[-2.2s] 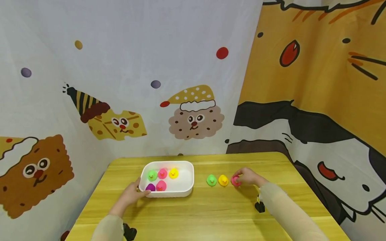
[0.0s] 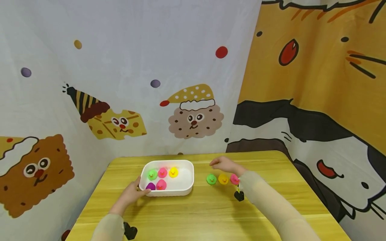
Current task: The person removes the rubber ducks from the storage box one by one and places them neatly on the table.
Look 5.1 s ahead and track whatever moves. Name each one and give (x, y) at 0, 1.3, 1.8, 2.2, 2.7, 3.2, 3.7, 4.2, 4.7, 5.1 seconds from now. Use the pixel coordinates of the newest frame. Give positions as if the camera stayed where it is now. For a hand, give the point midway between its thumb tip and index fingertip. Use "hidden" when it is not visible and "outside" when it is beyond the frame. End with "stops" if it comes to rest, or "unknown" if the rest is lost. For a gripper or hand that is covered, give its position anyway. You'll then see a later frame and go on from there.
purple rubber duck: (151, 187) (151, 187) (151, 187) (151, 187) (151, 187) (149, 187) (149, 186) (150, 185) (154, 179) (162, 175)
right hand: (212, 167) (182, 171) (166, 176) (158, 179) (153, 180) (147, 187) (148, 190) (149, 187) (153, 180) (161, 175)

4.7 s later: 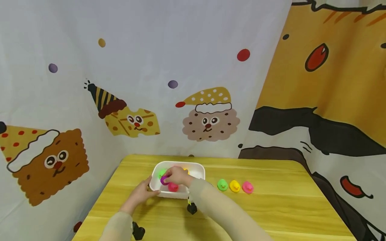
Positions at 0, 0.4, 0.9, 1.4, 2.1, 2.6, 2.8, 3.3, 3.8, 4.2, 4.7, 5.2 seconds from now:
purple rubber duck: (165, 180) (173, 177) (187, 172) (202, 173) (223, 171) (240, 170) (244, 171) (257, 179) (262, 185) stops
right hand: (164, 181) (173, 176) (187, 173) (201, 173) (225, 171) (241, 171) (246, 171) (259, 178) (263, 184) stops

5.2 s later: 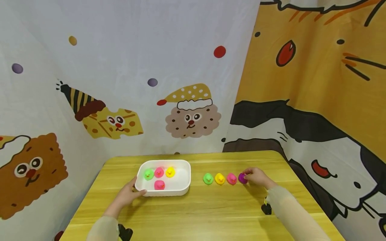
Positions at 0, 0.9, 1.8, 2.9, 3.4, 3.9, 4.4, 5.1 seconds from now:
pink rubber duck: (159, 185) (159, 185) (159, 185) (159, 185) (160, 185) (162, 182) (168, 179) (171, 177)
right hand: (245, 175) (199, 165) (169, 177) (160, 185) (160, 186) (162, 182) (167, 180) (171, 178)

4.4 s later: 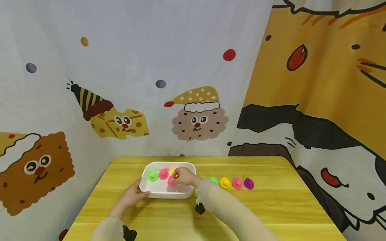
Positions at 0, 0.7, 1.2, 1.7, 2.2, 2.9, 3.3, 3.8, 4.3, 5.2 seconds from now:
pink rubber duck: (173, 181) (176, 179) (180, 178) (191, 175) (203, 172) (213, 179) (216, 186) (216, 194) (216, 197) (215, 198)
right hand: (172, 183) (176, 181) (179, 179) (189, 175) (203, 172) (213, 180) (216, 186) (216, 194) (216, 196) (215, 199)

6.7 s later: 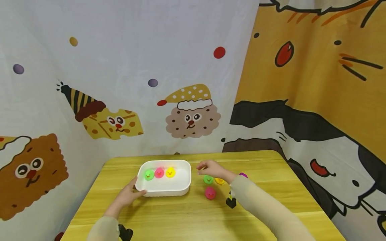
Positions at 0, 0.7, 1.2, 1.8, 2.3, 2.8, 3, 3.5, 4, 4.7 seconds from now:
right hand: (197, 172) (178, 161) (174, 162) (172, 168) (171, 171) (170, 172) (170, 172) (170, 173) (170, 173) (167, 168)

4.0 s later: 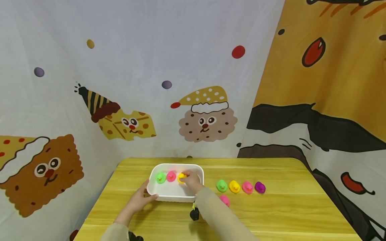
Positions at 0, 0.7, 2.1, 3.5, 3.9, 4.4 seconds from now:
yellow rubber duck: (182, 178) (180, 174) (189, 176) (217, 181) (223, 185) (232, 190)
right hand: (181, 178) (179, 173) (190, 175) (218, 181) (225, 184) (234, 190)

